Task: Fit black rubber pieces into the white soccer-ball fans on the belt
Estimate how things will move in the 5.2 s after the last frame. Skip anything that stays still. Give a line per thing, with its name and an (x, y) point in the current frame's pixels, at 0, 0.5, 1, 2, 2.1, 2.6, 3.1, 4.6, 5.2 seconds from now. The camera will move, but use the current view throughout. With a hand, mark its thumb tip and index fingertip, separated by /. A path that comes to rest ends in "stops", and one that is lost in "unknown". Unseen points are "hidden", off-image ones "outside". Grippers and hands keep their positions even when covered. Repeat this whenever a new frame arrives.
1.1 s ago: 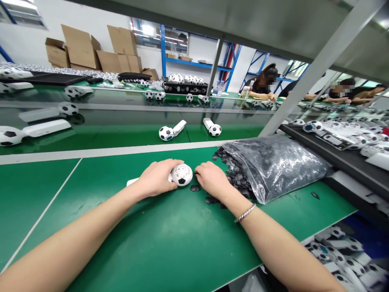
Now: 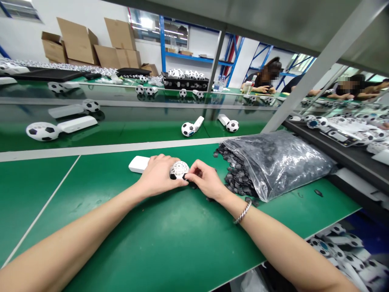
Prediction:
left hand: (189, 183)/(183, 166) (185, 185)/(182, 161) (179, 191)/(188, 167) (187, 186)/(190, 173) (187, 186)/(190, 173) (189, 186)/(190, 172) (188, 184)/(189, 172) (181, 179)/(182, 162) (176, 181)/(182, 164)
right hand: (185, 176)/(191, 176) (208, 167)/(208, 165) (202, 166)/(199, 166) (187, 181)/(190, 179) (187, 181)/(190, 179) (187, 181)/(190, 178) (188, 182)/(191, 177) (212, 173)/(211, 173) (203, 168)/(195, 167)

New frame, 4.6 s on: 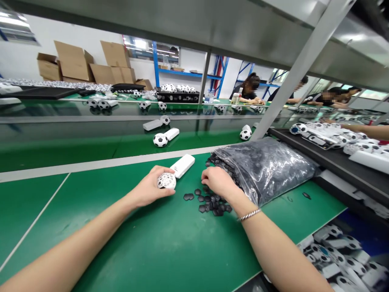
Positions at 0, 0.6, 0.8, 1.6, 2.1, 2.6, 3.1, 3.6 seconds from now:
white soccer-ball fan: (171, 176) (171, 179) (171, 181) (174, 179) (173, 182) (171, 186) stops
left hand: (174, 191)/(174, 173) (168, 193)/(175, 175) (167, 193)/(176, 177) (175, 191)/(175, 175) (170, 195)/(175, 178) (170, 200)/(178, 181) (173, 201)/(180, 182) (178, 201)/(180, 182)
right hand: (205, 182)/(204, 182) (195, 178)/(187, 178) (184, 184)/(176, 179) (191, 186)/(189, 187) (180, 203)/(179, 201) (182, 188)/(173, 184) (184, 183)/(182, 184) (178, 195)/(177, 196)

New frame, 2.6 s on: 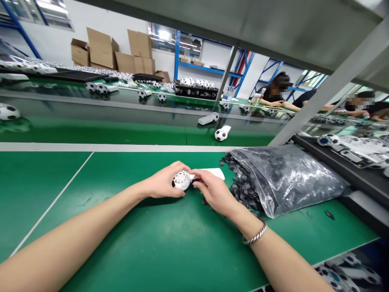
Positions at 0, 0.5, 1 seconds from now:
left hand: (183, 192)/(192, 175) (186, 193)/(195, 177) (192, 194)/(195, 176)
right hand: (197, 182)/(189, 177) (200, 178)/(197, 178) (192, 188)/(191, 189)

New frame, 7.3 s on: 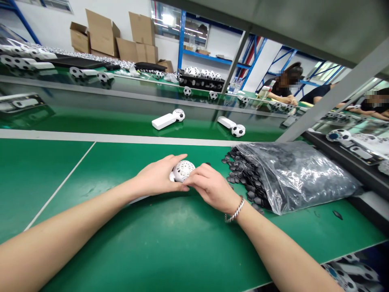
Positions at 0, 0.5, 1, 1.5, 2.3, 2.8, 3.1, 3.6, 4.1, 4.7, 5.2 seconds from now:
left hand: (188, 188)/(188, 156) (188, 184)/(189, 162) (180, 183)/(187, 162) (171, 170)/(191, 162) (189, 188)/(190, 161) (190, 184)/(190, 161) (191, 184)/(190, 162) (190, 183)/(190, 160) (190, 181)/(189, 162) (191, 181)/(189, 162) (193, 189)/(194, 164)
right hand: (192, 184)/(184, 185) (186, 179)/(184, 162) (205, 165)/(206, 159) (201, 168)/(200, 166) (194, 183)/(194, 183) (191, 182)/(196, 180) (191, 182)/(197, 178) (192, 180)/(197, 178) (190, 180)/(197, 174) (190, 178)/(189, 167) (221, 156)/(221, 152)

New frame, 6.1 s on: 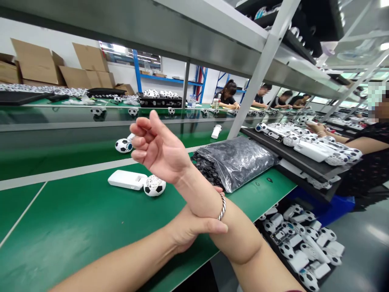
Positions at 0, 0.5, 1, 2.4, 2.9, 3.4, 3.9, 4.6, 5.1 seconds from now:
white soccer-ball fan: (142, 183) (142, 183) (153, 180) (151, 183) (156, 184) (154, 179) stops
left hand: (225, 233)/(220, 190) (180, 207)/(178, 185) (161, 191)/(159, 173) (158, 194)/(161, 180) (163, 197)/(165, 182) (157, 192)/(159, 174) (155, 192)/(159, 177) (162, 193)/(159, 177) (160, 191)/(160, 177)
right hand: (152, 112)/(133, 128) (175, 160)/(176, 158) (187, 167)/(186, 164) (160, 191)/(164, 188) (188, 163)/(188, 162) (185, 178)/(183, 176) (170, 181)/(162, 180) (163, 187)/(160, 189) (161, 187)/(163, 187)

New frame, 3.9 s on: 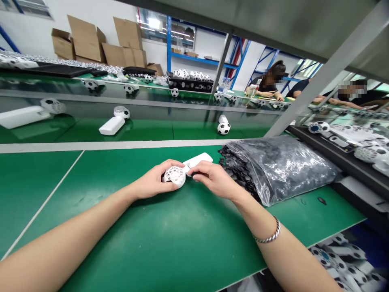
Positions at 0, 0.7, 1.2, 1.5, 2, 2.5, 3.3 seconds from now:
right hand: (195, 176)/(186, 172) (187, 181)/(183, 183) (184, 180)/(186, 181) (183, 179)/(190, 175) (184, 180)/(189, 175) (185, 179)/(190, 177) (182, 179)/(189, 176)

